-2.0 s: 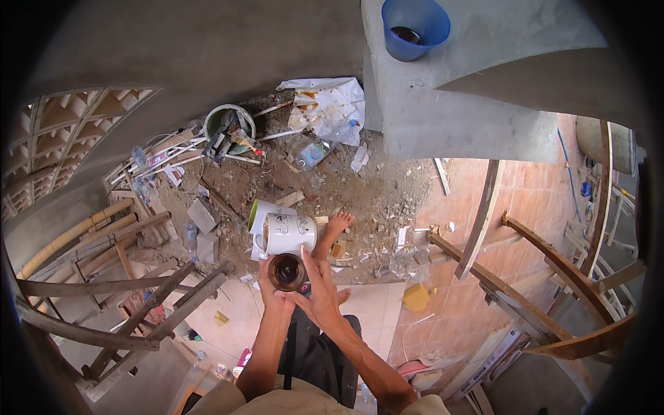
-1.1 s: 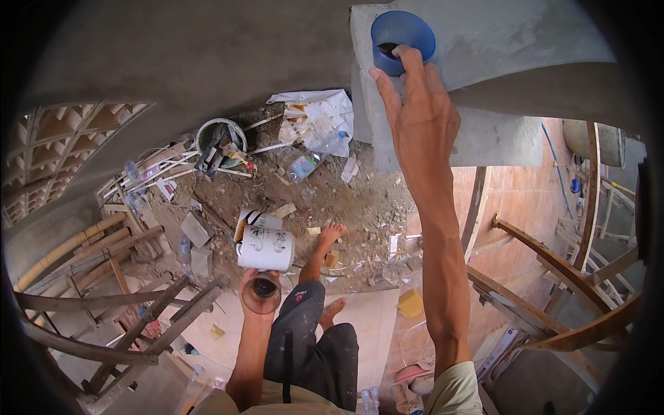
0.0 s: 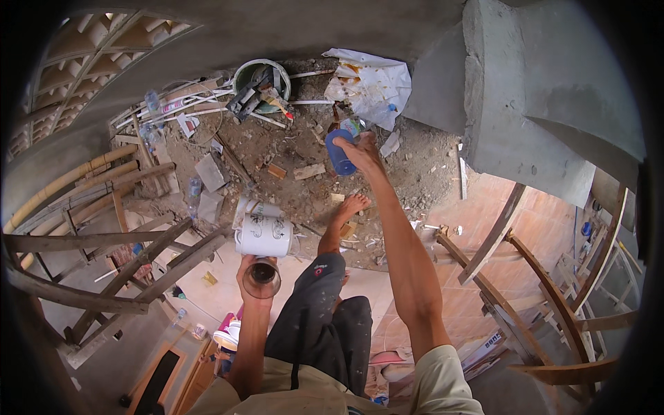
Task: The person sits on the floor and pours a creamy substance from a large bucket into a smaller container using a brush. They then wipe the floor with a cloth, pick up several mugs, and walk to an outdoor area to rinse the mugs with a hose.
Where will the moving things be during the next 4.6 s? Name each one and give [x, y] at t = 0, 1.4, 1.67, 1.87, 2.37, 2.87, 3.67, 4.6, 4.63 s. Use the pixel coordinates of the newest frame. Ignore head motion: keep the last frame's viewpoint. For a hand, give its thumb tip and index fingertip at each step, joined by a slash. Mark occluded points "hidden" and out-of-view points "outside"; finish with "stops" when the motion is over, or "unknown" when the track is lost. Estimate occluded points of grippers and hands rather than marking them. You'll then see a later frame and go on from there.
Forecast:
blue plastic cup: [341, 151] [313, 354] [278, 352] [275, 353] [282, 358] [289, 361] [367, 395] [454, 385] [461, 384]
bunch of white mugs: [262, 229] [374, 323] [395, 358] [399, 369] [432, 373] [449, 382] [464, 379] [508, 368] [508, 368]
clear drinking glass: [261, 279] [338, 343] [365, 370] [377, 378] [421, 380] [442, 388] [452, 386] [496, 378] [496, 378]
left hand: [247, 257]/[251, 242] [352, 341]/[360, 329] [377, 369]/[380, 363] [390, 375]/[389, 374] [429, 378]/[427, 376] [446, 386]/[444, 386] [461, 382]/[460, 382] [502, 374]/[503, 374] [502, 374]/[503, 373]
right hand: [330, 145]/[363, 134] [307, 352]/[325, 356] [276, 352]/[289, 358] [275, 355]/[283, 361] [289, 359]/[287, 368] [301, 363]/[294, 369] [370, 393]/[368, 399] [456, 384]/[460, 387] [463, 384]/[467, 386]

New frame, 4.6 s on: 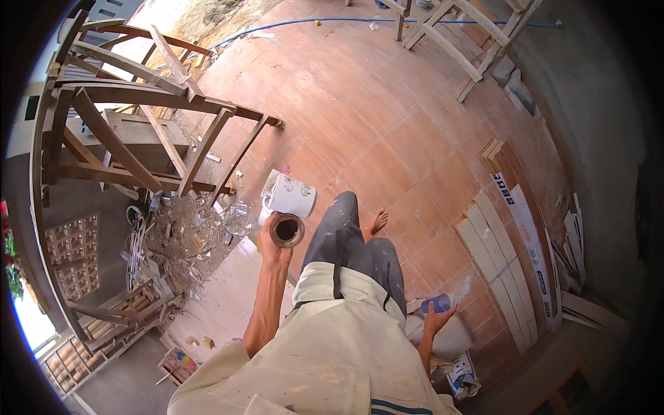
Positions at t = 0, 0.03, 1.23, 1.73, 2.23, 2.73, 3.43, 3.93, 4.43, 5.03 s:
blue plastic cup: [436, 305] [447, 294] [458, 83] outside [387, 7] outside outside outside outside outside
bunch of white mugs: [288, 196] [287, 196] [272, 82] [265, 60] [225, 20] [212, 16] outside outside outside [485, 25]
clear drinking glass: [286, 229] [285, 229] [293, 94] [289, 60] [243, 20] [226, 14] [204, 1] outside outside [459, 6]
left hand: [272, 214]/[278, 213] [273, 214]/[279, 212] [276, 94]/[276, 90] [271, 66]/[269, 67] [228, 26]/[227, 27] [213, 21]/[214, 20] outside outside outside [479, 12]/[477, 18]
right hand: [431, 301]/[456, 300] [443, 292]/[468, 289] [456, 84]/[464, 68] outside [382, 12]/[387, 1] outside outside outside outside outside

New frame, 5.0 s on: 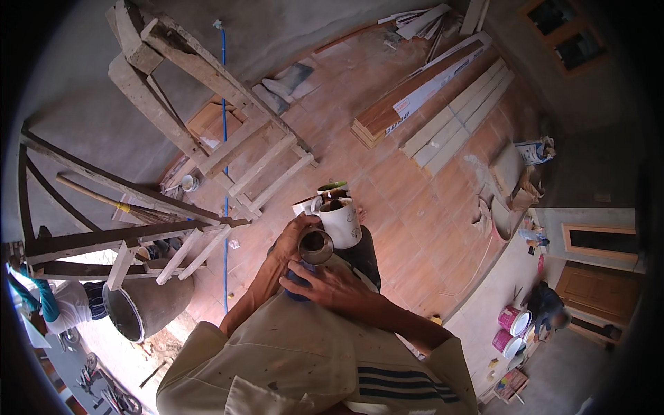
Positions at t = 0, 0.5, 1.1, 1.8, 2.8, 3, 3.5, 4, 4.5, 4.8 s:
blue plastic cup: [298, 281] [373, 203] [378, 167] hidden hidden hidden hidden [392, 58] [413, 110] [430, 164]
bunch of white mugs: [333, 214] [361, 148] [333, 113] hidden hidden hidden hidden [341, 98] [352, 152] [368, 211]
clear drinking glass: [314, 245] [360, 188] [364, 142] hidden hidden hidden hidden [373, 72] [386, 121] [402, 176]
left hand: [314, 217]/[319, 217] [353, 160]/[354, 153] [341, 127]/[331, 120] unknown
right hand: [316, 291]/[286, 279] [401, 208]/[366, 199] [337, 58]/[326, 58] [223, 22]/[219, 20] [215, 32]/[210, 32] [215, 32]/[210, 32] [215, 33]/[208, 35] [269, 68]/[268, 72] [321, 155]/[350, 170] [337, 213]/[361, 226]

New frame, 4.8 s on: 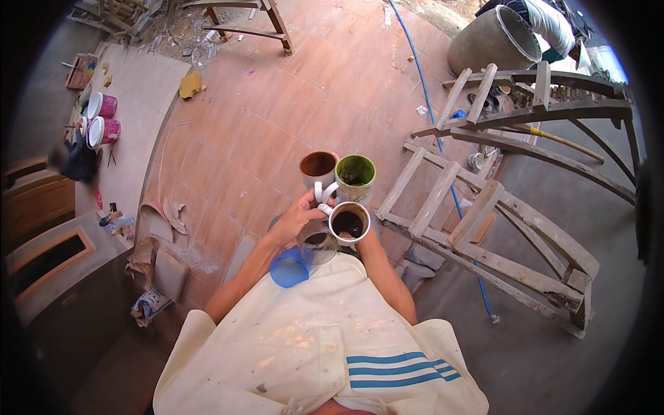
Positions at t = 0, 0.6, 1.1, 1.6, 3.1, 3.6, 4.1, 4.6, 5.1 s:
blue plastic cup: [289, 268] [304, 126] outside outside outside outside hidden hidden hidden
bunch of white mugs: [340, 192] [339, 61] outside outside outside outside outside outside outside
clear drinking glass: [316, 243] [324, 101] outside outside outside outside outside outside outside
left hand: [330, 212]/[335, 200] [329, 79]/[330, 70] outside outside outside outside outside outside outside
right hand: [368, 178]/[335, 171] [364, 55]/[337, 57] outside outside outside outside unknown

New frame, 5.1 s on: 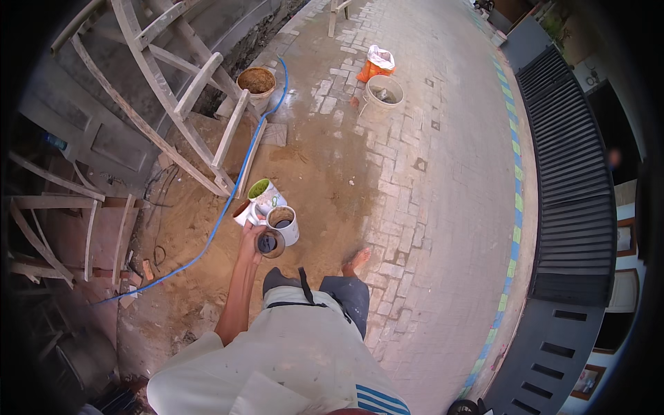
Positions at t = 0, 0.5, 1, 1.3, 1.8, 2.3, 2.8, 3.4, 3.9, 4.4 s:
blue plastic cup: [427, 260] [461, 179] [417, 115] [398, 88] [352, 34] [319, 35] [309, 39] [311, 40] [306, 36] [306, 36]
bunch of white mugs: [268, 209] [304, 138] [302, 72] [297, 44] [295, 28] [293, 35] [299, 43] [301, 47] stops
clear drinking glass: [270, 243] [309, 173] [307, 96] [304, 59] [307, 33] [303, 39] [306, 50] [309, 52] hidden hidden
left hand: [262, 226]/[259, 216] [300, 161]/[292, 153] [298, 88]/[293, 85] [295, 55]/[291, 54] [298, 33]/[293, 33] [298, 39]/[296, 38] [302, 48]/[301, 47] [305, 50]/[303, 49] stops

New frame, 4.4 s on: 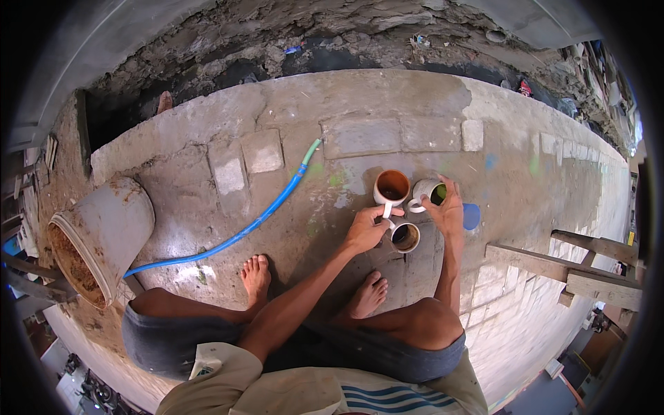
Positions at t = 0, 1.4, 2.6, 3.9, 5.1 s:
blue water hose: [249, 229] [245, 229] [244, 197] [251, 203] [245, 207]
left hand: [387, 222]/[400, 211] [363, 216]/[365, 212] [242, 26]/[240, 45] [236, 32]/[243, 40] [235, 36]/[242, 46]
right hand: [423, 197]/[440, 175] [289, 133]/[300, 140] [250, 84]/[245, 111] [239, 99]/[239, 120] [232, 100]/[232, 120]

